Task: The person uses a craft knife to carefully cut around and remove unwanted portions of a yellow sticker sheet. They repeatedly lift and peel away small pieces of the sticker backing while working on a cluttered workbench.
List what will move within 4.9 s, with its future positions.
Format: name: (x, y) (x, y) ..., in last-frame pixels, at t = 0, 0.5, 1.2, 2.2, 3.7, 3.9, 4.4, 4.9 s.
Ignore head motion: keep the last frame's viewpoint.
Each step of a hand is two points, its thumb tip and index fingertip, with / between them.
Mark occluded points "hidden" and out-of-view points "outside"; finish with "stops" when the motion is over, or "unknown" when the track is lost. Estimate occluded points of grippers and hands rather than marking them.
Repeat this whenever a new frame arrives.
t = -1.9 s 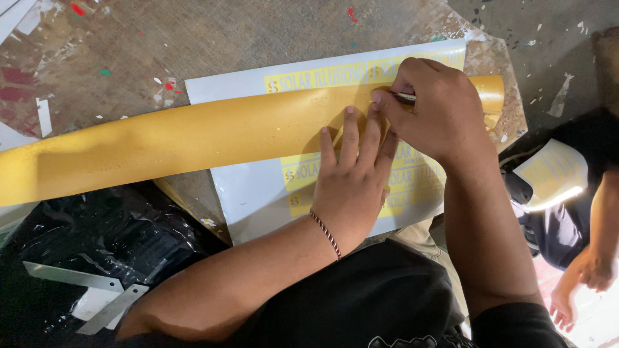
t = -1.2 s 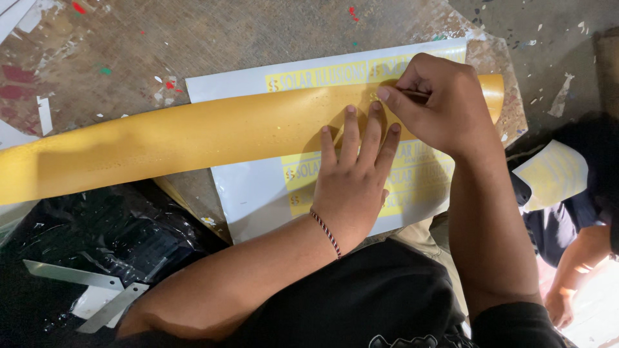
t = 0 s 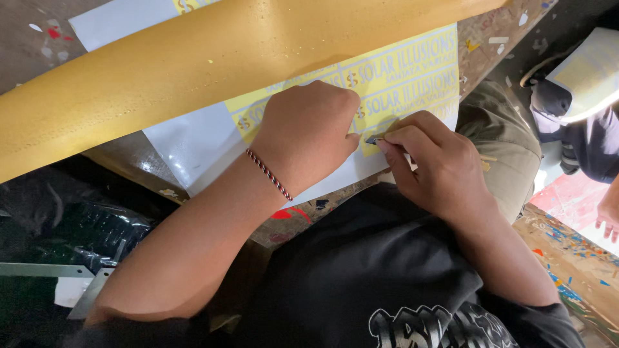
metal craft knife: (389, 144) (385, 142) (383, 139) (382, 140) (439, 134) (444, 134) (438, 129) (436, 124)
left hand: (348, 133)/(337, 125) (351, 134)/(336, 123) (352, 134)/(337, 122) (352, 133)/(337, 121) (360, 137)/(337, 121) (361, 135)/(338, 122) (361, 135)/(337, 118) (371, 114)/(348, 119)
right hand: (385, 145)/(392, 142) (383, 143)/(390, 139) (382, 141)/(390, 137) (382, 140)/(390, 137) (419, 128)/(433, 133) (424, 129)/(437, 132) (433, 126)/(442, 129) (429, 127)/(437, 121)

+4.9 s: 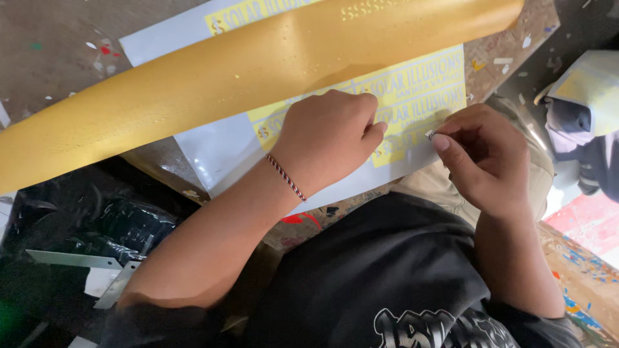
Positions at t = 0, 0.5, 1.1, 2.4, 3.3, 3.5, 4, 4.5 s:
metal craft knife: (447, 137) (472, 56) (383, 8) stops
left hand: (384, 126)/(362, 131) (378, 123)/(364, 45) (374, 122)/(360, 43) stops
right hand: (440, 140)/(447, 135) (460, 62)/(476, 58) (356, 8)/(381, 6) (355, 7)/(382, 10) stops

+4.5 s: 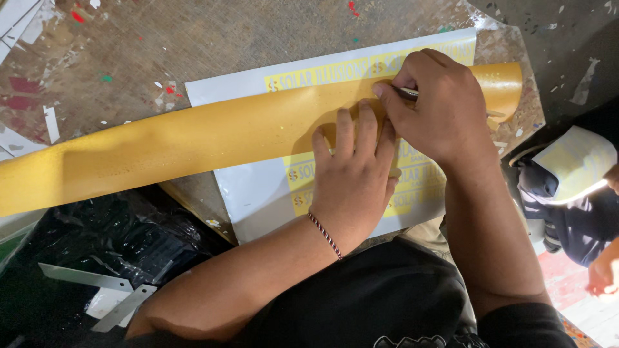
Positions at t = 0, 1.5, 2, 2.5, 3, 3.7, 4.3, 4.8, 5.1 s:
metal craft knife: (408, 92) (440, 198) (421, 199) (420, 196) (417, 194) (442, 190) (433, 227) (457, 213) (473, 203)
left hand: (392, 179)/(388, 116) (405, 177)/(389, 170) (387, 188)/(377, 182) (387, 190)/(376, 182) (392, 192)/(378, 180) (387, 189)/(376, 175) (388, 175)/(377, 173) (389, 173)/(375, 174) (397, 174)/(383, 176)
right hand: (383, 88)/(407, 90) (419, 195)/(439, 194) (405, 198)/(425, 200) (404, 195)/(423, 197) (403, 194)/(421, 196) (434, 185)/(447, 189) (418, 222)/(402, 193) (413, 228)/(400, 198) (463, 196)/(458, 186)

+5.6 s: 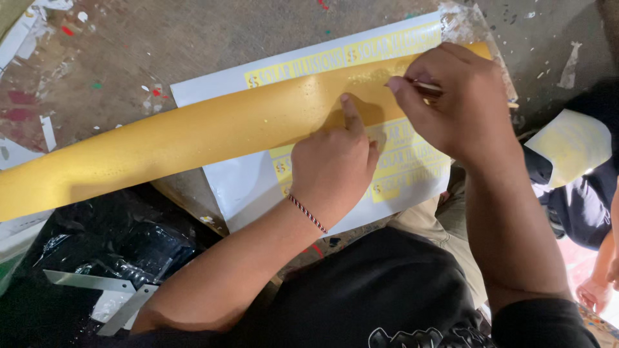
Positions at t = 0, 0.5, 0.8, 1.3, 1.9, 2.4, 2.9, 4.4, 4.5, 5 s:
metal craft knife: (422, 86) (381, 74) (378, 74) (377, 76) (376, 76) (376, 75) (377, 76) (403, 177) (399, 178) (391, 184)
left hand: (372, 145)/(344, 97) (373, 149)/(345, 98) (373, 152)/(343, 93) (373, 154)/(343, 96) (373, 155)/(343, 97) (372, 155)/(343, 98) (372, 155)/(343, 98) (362, 168)/(349, 167) (363, 176)/(350, 171) (365, 190)/(355, 186)
right hand: (398, 84)/(416, 86) (358, 77)/(377, 72) (355, 78)/(376, 72) (354, 79)/(376, 74) (353, 81)/(376, 74) (352, 81)/(375, 75) (350, 83)/(376, 78) (393, 185)/(405, 176) stops

